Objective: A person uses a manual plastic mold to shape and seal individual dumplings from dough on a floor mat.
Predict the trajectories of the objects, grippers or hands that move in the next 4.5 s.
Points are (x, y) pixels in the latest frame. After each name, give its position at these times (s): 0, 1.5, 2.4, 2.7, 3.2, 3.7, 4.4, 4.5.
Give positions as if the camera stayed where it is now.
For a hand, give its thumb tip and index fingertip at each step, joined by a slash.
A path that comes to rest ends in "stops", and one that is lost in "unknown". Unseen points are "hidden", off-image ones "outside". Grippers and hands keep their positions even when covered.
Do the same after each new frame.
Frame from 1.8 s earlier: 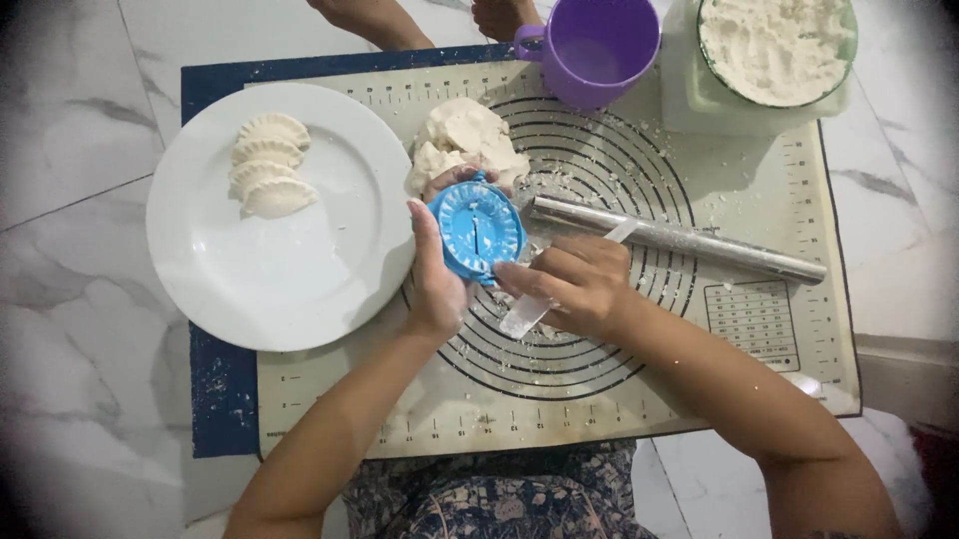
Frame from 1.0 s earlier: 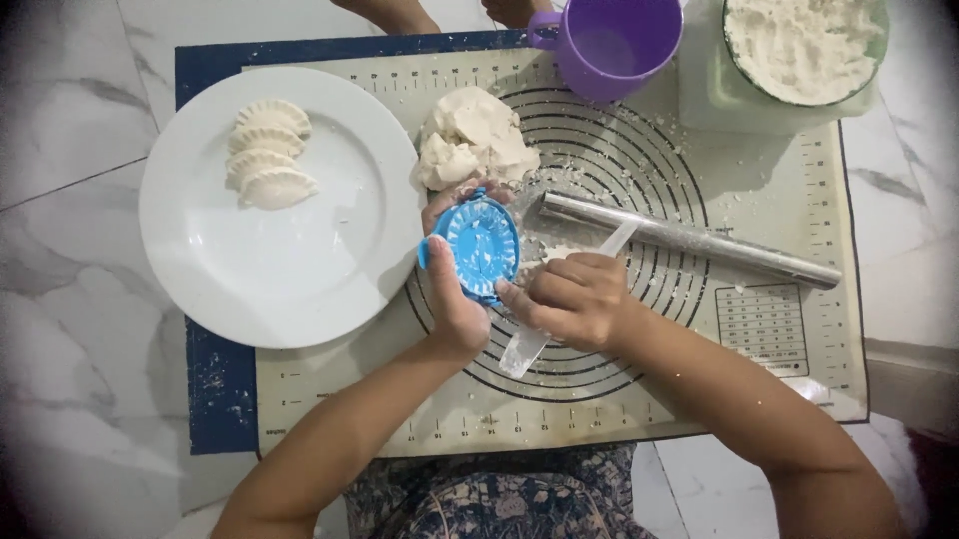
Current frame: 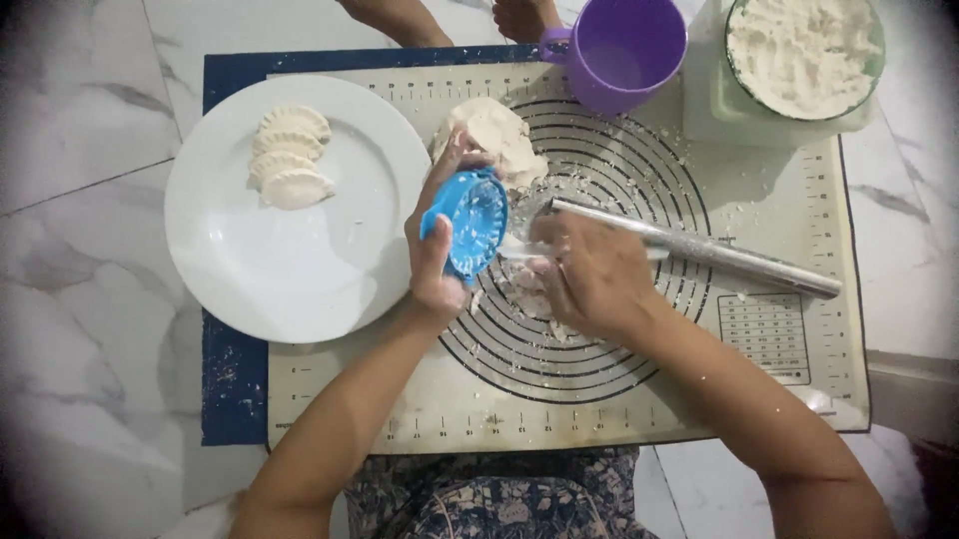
blue plastic dumpling mold: (469, 226) (491, 249) (503, 248) (503, 254) (499, 247) (506, 244) (490, 247) (488, 247)
clear plastic knife: (577, 252) (608, 240) (614, 241) (613, 235) (626, 236) (619, 237) (565, 278) (565, 279)
left hand: (437, 221)/(452, 136) (475, 257)/(504, 165) (503, 267)/(515, 176) (498, 271)/(529, 183) (485, 251)/(517, 170) (503, 252)/(522, 168) (505, 274)/(507, 188) (500, 279)/(500, 186)
right hand: (538, 262)/(533, 235) (563, 222)/(552, 215) (561, 215)/(559, 216) (552, 226)/(547, 227) (566, 227)/(578, 221) (567, 210)/(563, 207) (531, 268)/(522, 286) (532, 271)/(525, 294)

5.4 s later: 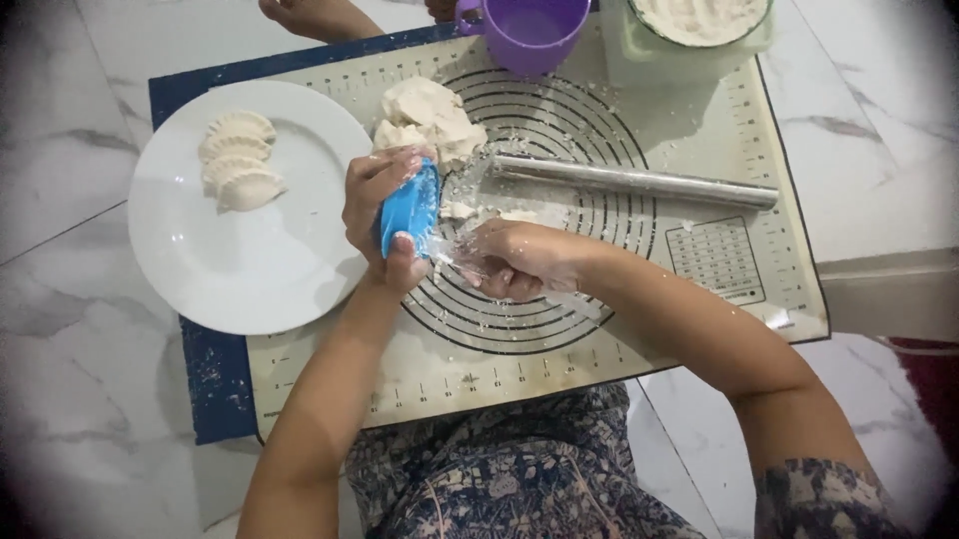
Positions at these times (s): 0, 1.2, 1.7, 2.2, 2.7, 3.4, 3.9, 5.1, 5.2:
clear plastic knife: (521, 281) (524, 230) (533, 224) (536, 224) (546, 210) (530, 206) (585, 111) (620, 103) (626, 103)
left hand: (419, 238)/(419, 161) (390, 216)/(420, 162) (413, 222)/(431, 160) (419, 231)/(442, 161) (408, 224)/(428, 155) (413, 226)/(425, 164) (388, 210)/(395, 149) (391, 205)/(399, 147) (395, 206)/(402, 147)
right hand: (466, 252)/(481, 283) (461, 239)/(473, 231) (465, 236)/(474, 229) (469, 236)/(477, 224) (475, 213)/(486, 211) (470, 213)/(481, 209) (553, 105)/(542, 59) (567, 74)/(560, 70) (576, 65)/(554, 66)

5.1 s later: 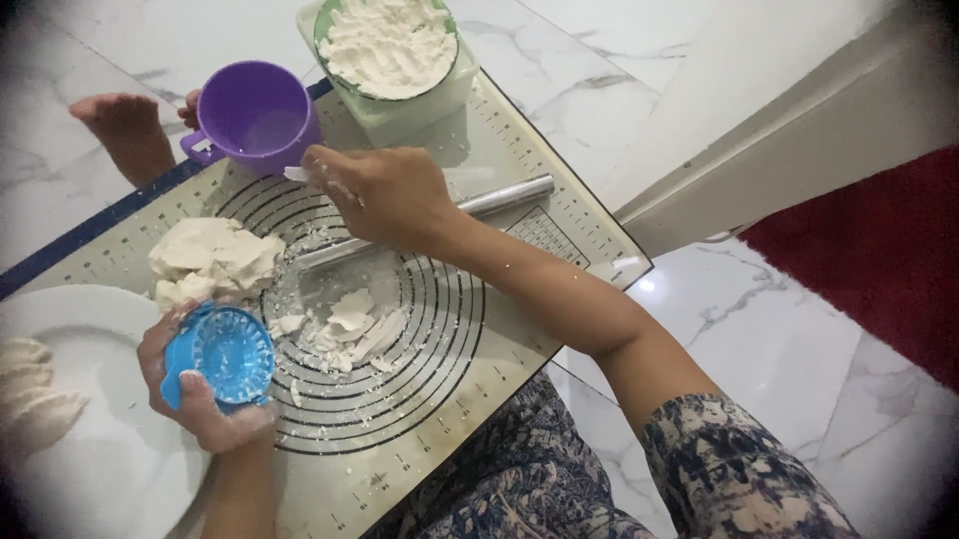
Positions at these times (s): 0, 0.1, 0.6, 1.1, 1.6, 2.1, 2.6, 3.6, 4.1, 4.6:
blue plastic dumpling mold: (223, 358) (225, 356) (106, 374) (86, 346) (127, 337) (134, 334) (131, 326) (143, 326) (143, 330) (131, 332)
clear plastic knife: (387, 175) (391, 173) (425, 162) (422, 182) (432, 191) stops
small clump of dough scraps: (357, 325) (357, 325) (357, 325) (357, 325) (357, 325) (372, 333) (374, 338) (374, 337) (361, 348) (390, 357)
left hand: (196, 376)/(186, 311) (201, 374)/(189, 310) (39, 404)/outside (16, 368)/(7, 348) (79, 335)/(22, 333) (96, 338)/(50, 343) (92, 338)/(41, 349) (146, 321)/(74, 331) (150, 321)/(80, 326) (190, 326)/(166, 327)
right hand: (324, 172)/(315, 171) (323, 164)/(311, 168) (349, 189)/(364, 175) (341, 192)/(351, 169) (327, 211)/(326, 198) (330, 384)/(276, 354) (365, 368)/(314, 358) (338, 355)/(330, 362) (322, 377)/(297, 387) (388, 406)/(322, 371)

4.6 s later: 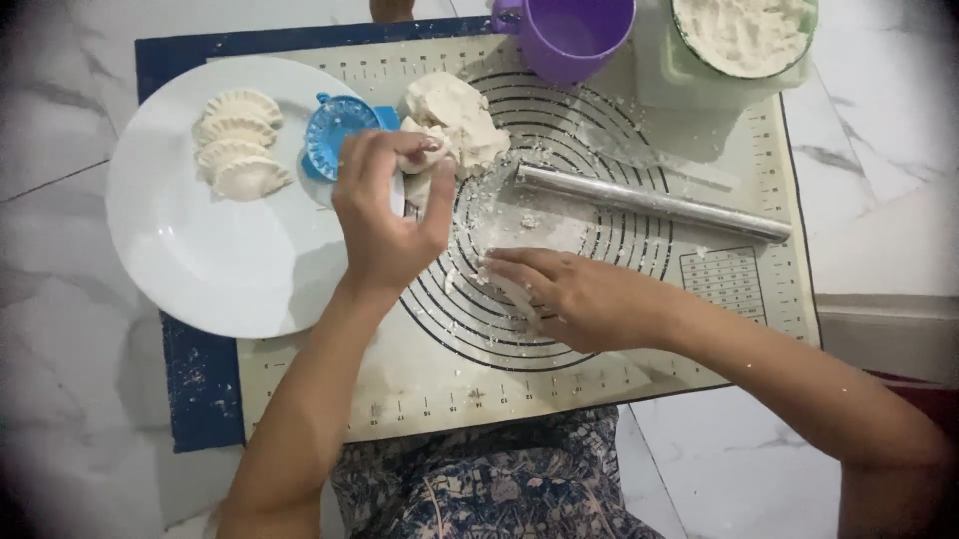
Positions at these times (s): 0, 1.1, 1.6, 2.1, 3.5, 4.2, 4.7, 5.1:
small clump of dough scraps: (509, 283) (499, 262) (500, 264) (517, 217) (518, 241) (515, 247) (511, 238) (505, 230)
left hand: (448, 161)/(432, 151) (445, 144)/(440, 140) (439, 147)/(435, 139) (431, 143)/(424, 132) (494, 230)/(495, 223) (537, 276)/(505, 233) (501, 254)/(498, 235) (489, 239)/(492, 231)
right hand: (535, 329)/(496, 265) (495, 278)/(483, 265) (510, 261)/(495, 259) (521, 232)/(505, 227) (541, 268)/(518, 224) (531, 261)/(511, 226) (518, 256)/(508, 223) (528, 234)/(512, 221)

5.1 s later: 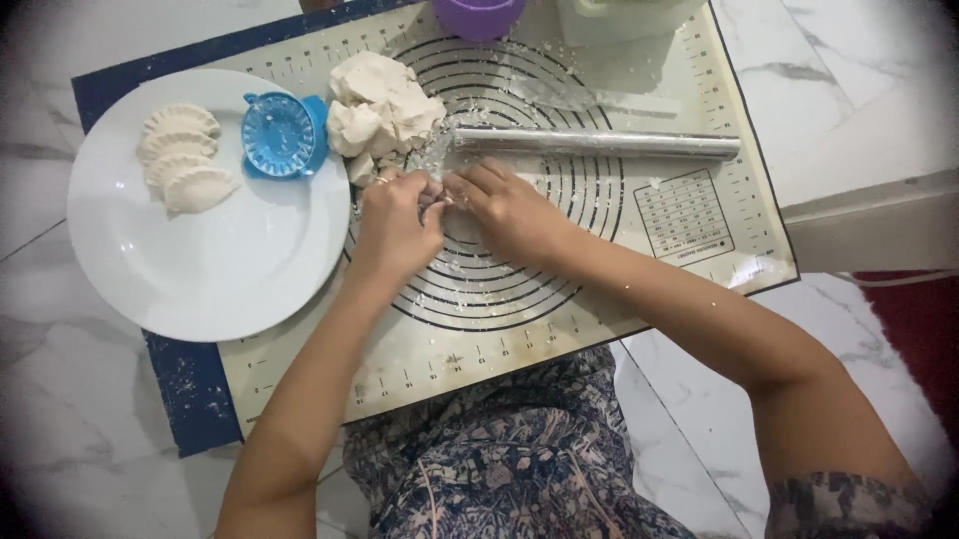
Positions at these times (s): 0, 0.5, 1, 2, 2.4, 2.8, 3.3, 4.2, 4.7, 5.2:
small clump of dough scraps: (451, 198) (451, 193) (453, 193) (464, 205) (467, 204) (468, 204) (471, 204) (481, 198) (488, 208) (481, 214)
left hand: (436, 209)/(437, 200) (430, 199)/(437, 192) (438, 210)/(436, 201) (452, 227)/(450, 195) (446, 209)/(451, 198) (448, 200)/(452, 198) (447, 188)/(423, 148) (466, 205)/(459, 194) (462, 208)/(463, 175) (459, 230)/(463, 181)
right hand: (463, 194)/(446, 184) (466, 184)/(448, 180) (475, 192)/(453, 181) (478, 221)/(470, 197) (475, 214)/(465, 198) (484, 206)/(469, 193) (493, 202)/(474, 188) (514, 212)/(488, 190) (517, 235)/(482, 189) (506, 225)/(480, 201)

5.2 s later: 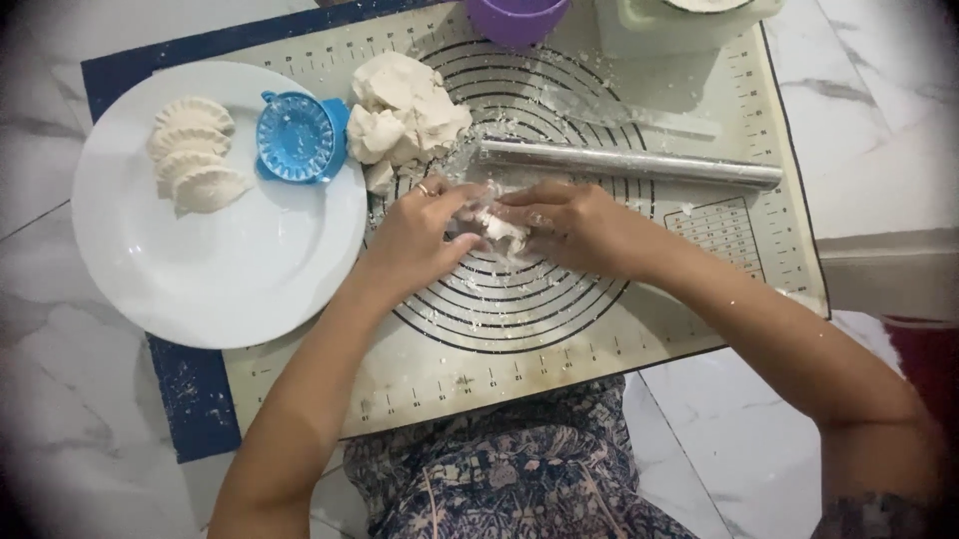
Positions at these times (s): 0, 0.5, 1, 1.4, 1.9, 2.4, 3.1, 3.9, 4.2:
left hand: (477, 244)/(485, 194) (473, 222)/(486, 189) (471, 226)/(486, 178) (475, 250)/(488, 205) (497, 243)/(498, 220) (487, 232)/(495, 222) (482, 225)/(491, 214) (489, 240)/(491, 218) (483, 223)/(489, 218)
right hand: (527, 242)/(501, 216) (506, 227)/(489, 212) (507, 218)/(487, 204) (545, 229)/(501, 214) (525, 242)/(511, 216) (517, 230)/(501, 212) (523, 219)/(511, 208) (515, 235)/(497, 197) (508, 222)/(495, 200)

